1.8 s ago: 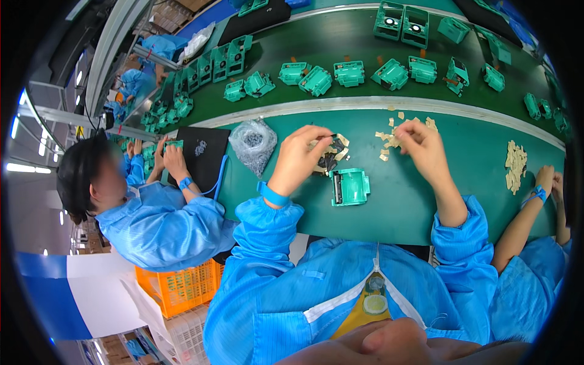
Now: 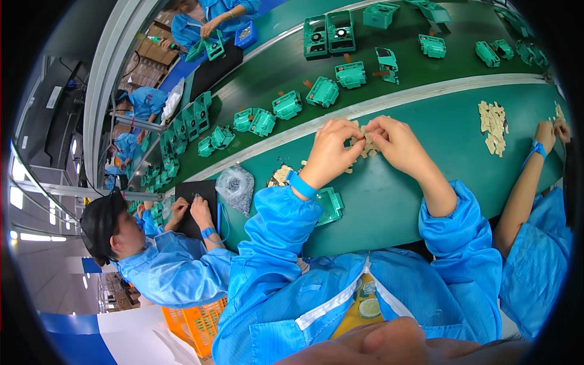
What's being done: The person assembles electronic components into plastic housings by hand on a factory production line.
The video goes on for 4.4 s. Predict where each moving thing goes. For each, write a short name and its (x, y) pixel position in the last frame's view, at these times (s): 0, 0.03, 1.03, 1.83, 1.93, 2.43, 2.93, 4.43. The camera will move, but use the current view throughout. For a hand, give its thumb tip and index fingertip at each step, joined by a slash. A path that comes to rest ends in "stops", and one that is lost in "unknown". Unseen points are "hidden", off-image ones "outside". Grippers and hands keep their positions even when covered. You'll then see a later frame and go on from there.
green plastic housing: (387, 64) (387, 64) (387, 64) (387, 64) (375, 62) (398, 194) (398, 198) (393, 200)
small black flex cable: (364, 136) (366, 135) (369, 132) (368, 146) (367, 147) (366, 156) (407, 201) (406, 205)
left hand: (361, 141)/(359, 133) (362, 142)/(361, 134) (360, 147)/(359, 142) (336, 180)/(331, 177) (343, 198)/(338, 195) (361, 213)/(358, 209) (394, 216)/(391, 177) (390, 209)/(389, 176)
right hand: (373, 135)/(372, 133) (372, 135)/(372, 134) (378, 129)/(384, 130) (355, 70)/(367, 52) (365, 66)/(381, 35) (386, 181)/(374, 155) (411, 199)/(416, 200) (401, 207)/(408, 207)

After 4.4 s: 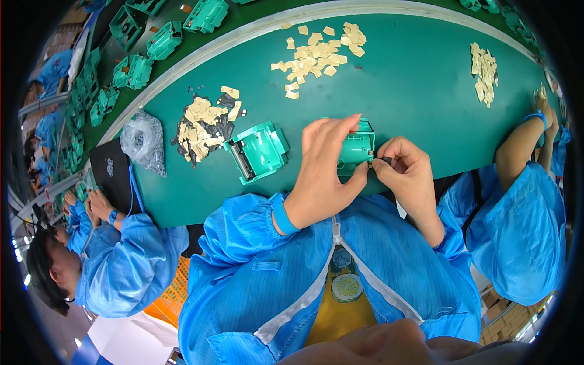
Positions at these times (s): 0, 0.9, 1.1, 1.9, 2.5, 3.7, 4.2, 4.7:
green plastic housing: (354, 144) (355, 144) (353, 143) (345, 151) (350, 154) (348, 154) (309, 120) outside
small black flex cable: (382, 162) (390, 157) (392, 156) (388, 171) (381, 180) (366, 179) hidden hidden
left hand: (357, 166)/(361, 116) (368, 161)/(374, 113) (371, 159)/(375, 111) (373, 181)/(363, 116) (365, 192)/(369, 142) (355, 188)/(353, 143) (304, 214)/(238, 175) (177, 203)/(169, 198)
right hand: (375, 164)/(386, 164) (384, 161)/(393, 160) (388, 161)/(397, 159) (398, 169)/(398, 171) (392, 178)/(391, 177) (377, 177)/(385, 149) (315, 161)/(322, 92) outside

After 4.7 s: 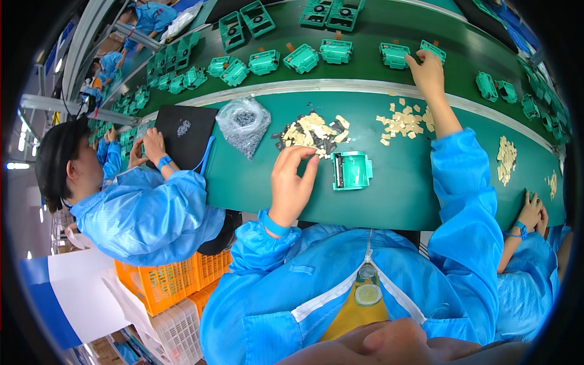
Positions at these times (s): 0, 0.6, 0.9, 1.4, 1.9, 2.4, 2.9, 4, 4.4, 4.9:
small black flex cable: hidden hidden hidden (325, 128) (415, 114) (460, 108) (452, 113) (449, 119) (448, 118) (445, 117)
left hand: (313, 159)/(311, 152) (356, 134)/(345, 131) (342, 126)/(329, 125) (325, 131)/(320, 130) (411, 109)/(409, 107) (460, 114)/(460, 109) (449, 118)/(449, 113) (448, 123)/(446, 118) stops
right hand: (408, 56)/(417, 54) (397, 137)/(396, 137) (395, 142)/(395, 141) (398, 145)/(398, 145) (415, 121)/(409, 117) (461, 114)/(457, 114) (457, 119)/(454, 120) stops

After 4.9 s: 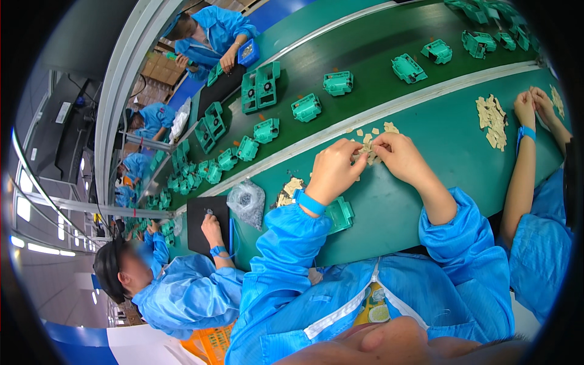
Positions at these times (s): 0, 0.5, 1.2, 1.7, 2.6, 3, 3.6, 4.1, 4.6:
green plastic housing: (339, 214) (339, 214) (339, 214) (339, 214) (339, 214) (339, 214) (339, 214) (373, 209) (373, 213)
left hand: (364, 156)/(360, 152) (351, 157)/(347, 158) (366, 149)/(362, 146) (367, 152)/(365, 149) (367, 155)/(365, 151) (354, 158)/(345, 153) (347, 193)/(338, 184) (353, 218)/(352, 217) (343, 203)/(352, 204)
right hand: (378, 148)/(377, 147) (377, 147)/(376, 146) (374, 144)/(375, 139) (373, 150)/(374, 148) (380, 144)/(379, 143) (370, 141)/(375, 141) (366, 152)/(371, 162) (373, 140)/(371, 145) (362, 147)/(363, 152)

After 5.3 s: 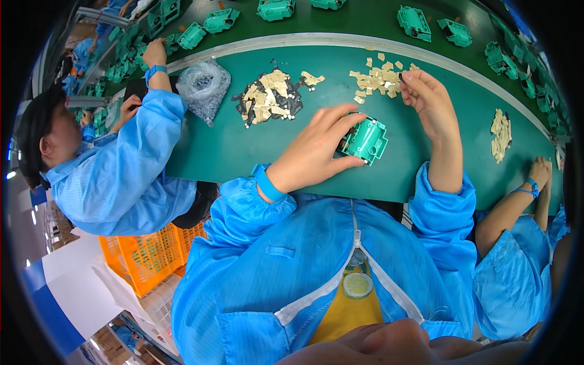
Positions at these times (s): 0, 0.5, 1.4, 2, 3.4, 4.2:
green plastic housing: (364, 140) (361, 138) (351, 139) (350, 138) (352, 138) (355, 137)
small black flex cable: (402, 78) (390, 86) (373, 143) (368, 140) (369, 137) (379, 137)
left hand: (356, 158)/(363, 113) (358, 158)/(362, 114) (348, 139)/(350, 108) (345, 139)/(348, 108) (349, 139)/(352, 106) (360, 140)/(360, 106)
right hand: (406, 73)/(401, 79) (394, 80)/(391, 87) (368, 146)/(375, 143) (364, 145)/(371, 140) (364, 143)/(370, 137) (378, 137)/(387, 138)

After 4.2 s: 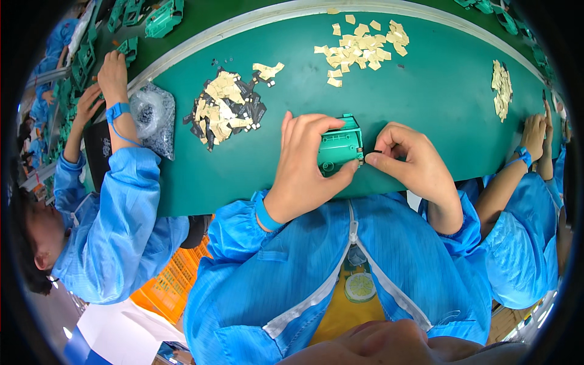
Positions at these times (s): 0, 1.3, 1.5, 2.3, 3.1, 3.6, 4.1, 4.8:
green plastic housing: (339, 146) (371, 169) (369, 169) (364, 170) (347, 117) (183, 4) outside outside
small black flex cable: (371, 155) (385, 197) (384, 196) (377, 194) hidden hidden hidden hidden
left hand: (347, 163)/(339, 123) (375, 205)/(381, 159) (370, 203)/(377, 160) (360, 204)/(366, 159) (323, 256)/(287, 255) (198, 241)/(175, 229) (188, 223)/(171, 210) outside
right hand: (370, 157)/(381, 154) (398, 202)/(396, 197) (397, 201)/(396, 196) (384, 192)/(397, 175) (402, 144)/(395, 104) outside (253, 102)/(257, 93) (328, 99)/(309, 70)

